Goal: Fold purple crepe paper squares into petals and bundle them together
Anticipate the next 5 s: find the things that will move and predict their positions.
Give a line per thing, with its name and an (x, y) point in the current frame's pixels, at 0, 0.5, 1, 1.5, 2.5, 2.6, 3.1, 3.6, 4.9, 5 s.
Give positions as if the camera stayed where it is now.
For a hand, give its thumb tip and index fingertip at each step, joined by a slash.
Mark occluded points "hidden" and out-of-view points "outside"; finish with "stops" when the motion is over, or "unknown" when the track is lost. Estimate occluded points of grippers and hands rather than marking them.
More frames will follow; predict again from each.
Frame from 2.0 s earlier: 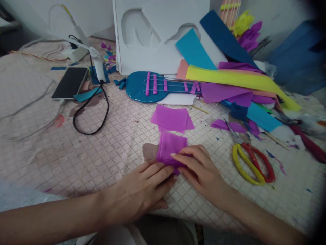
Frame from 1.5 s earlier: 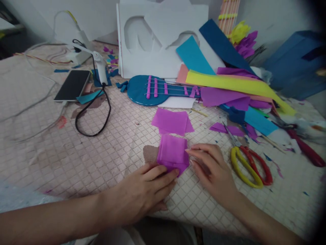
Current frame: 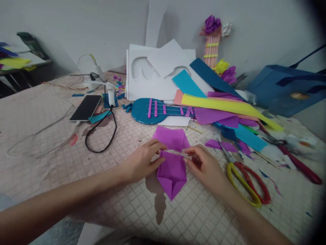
purple crepe paper square: (172, 173) (170, 175) (170, 152) (173, 157) (181, 172) (179, 172) (181, 174) (178, 174) (177, 170) (177, 170)
left hand: (163, 159)/(170, 153) (168, 161)/(170, 154) (167, 144)/(163, 145) (168, 156)/(173, 136) (164, 168)/(176, 167) (164, 167)/(174, 171) (170, 177)/(174, 181) (166, 180)/(169, 184) (170, 171)/(173, 173) (171, 171)/(173, 173)
right hand: (187, 160)/(185, 156) (182, 160)/(184, 161) (185, 155)/(181, 146) (184, 161)/(180, 147) (192, 157)/(183, 149) (191, 156)/(182, 148) (190, 198)/(187, 185) (194, 190)/(188, 191) (186, 179)/(185, 184) (185, 179)/(184, 184)

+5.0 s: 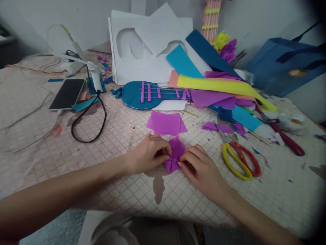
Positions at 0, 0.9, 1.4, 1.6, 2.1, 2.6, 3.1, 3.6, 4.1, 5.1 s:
left hand: (167, 155)/(170, 157) (169, 157)/(170, 157) (170, 160)/(172, 158) (166, 165)/(165, 166) (168, 161)/(168, 163) (169, 158)/(169, 161) (167, 159)/(171, 154) (168, 157)/(173, 151) (158, 169)/(167, 166) (154, 192)/(167, 176)
right hand: (182, 161)/(181, 166) (181, 162)/(179, 164) (178, 166)/(175, 160) (178, 169)/(177, 168) (180, 164)/(179, 167) (180, 163)/(179, 162) (180, 164)/(174, 163) (180, 165)/(170, 162) stops

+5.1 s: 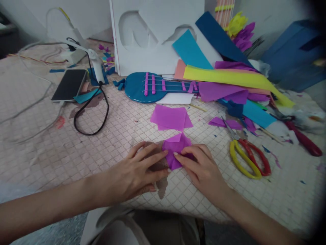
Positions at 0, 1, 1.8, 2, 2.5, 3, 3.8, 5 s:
left hand: (157, 187)/(170, 171) (170, 165)/(175, 165) (166, 172)/(174, 168) (166, 177)/(178, 171) (162, 179)/(176, 174) (168, 162)/(172, 159) (171, 155)/(174, 156) (171, 154)/(180, 152)
right hand: (185, 161)/(174, 156) (184, 162)/(175, 155) (191, 166)/(189, 170) (190, 165)/(188, 168) (187, 163)/(184, 165) (187, 165)/(184, 166) (181, 159)/(182, 162) (182, 159)/(182, 160)

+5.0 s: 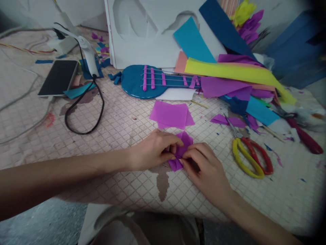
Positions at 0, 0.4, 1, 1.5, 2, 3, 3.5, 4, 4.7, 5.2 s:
left hand: (172, 154)/(181, 152) (174, 156)/(182, 148) (174, 156)/(181, 149) (169, 168)/(178, 166) (164, 173)/(176, 165) (160, 179)/(169, 174) (161, 165)/(170, 156) (163, 174)/(173, 171) (173, 173)/(180, 169) (176, 170)/(175, 171)
right hand: (184, 159)/(184, 160) (185, 159)/(180, 159) (184, 160)/(175, 158) (184, 161)/(176, 161) (184, 161)/(176, 161) (183, 161)/(176, 161) (183, 161)/(176, 160) (183, 160)/(176, 160) (184, 161)/(177, 162) (184, 161)/(177, 163)

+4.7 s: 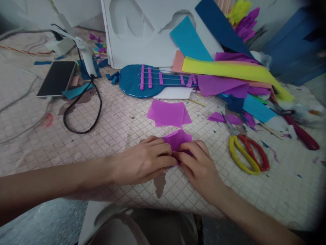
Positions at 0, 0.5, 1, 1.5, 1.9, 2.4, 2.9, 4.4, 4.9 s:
left hand: (169, 170)/(176, 166) (172, 167)/(172, 168) (170, 169)/(170, 172) (165, 175)/(176, 171) (163, 175)/(174, 172) (164, 176)/(174, 173) (163, 177)/(173, 174) (164, 159)/(166, 161) (165, 158)/(166, 161)
right hand: (180, 158)/(174, 159) (180, 158)/(174, 161) (180, 159)/(173, 159) (179, 158)/(173, 159) (186, 158)/(177, 151) (186, 180)/(178, 166) (195, 178)/(186, 167) (185, 164)/(180, 163) (188, 166)/(182, 168)

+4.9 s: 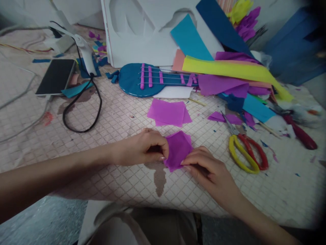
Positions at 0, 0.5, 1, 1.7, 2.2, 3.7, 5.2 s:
left hand: (166, 157)/(166, 160) (170, 154)/(172, 159) (172, 154)/(175, 156) (171, 153)/(174, 155) (172, 154)/(175, 154) (173, 154)/(176, 159) (172, 154)/(175, 158)
right hand: (188, 165)/(183, 168) (183, 161)/(181, 158) (183, 160)/(180, 156) (183, 158)/(179, 154) (182, 159)/(180, 154) (189, 186)/(177, 174) (176, 188)/(167, 175)

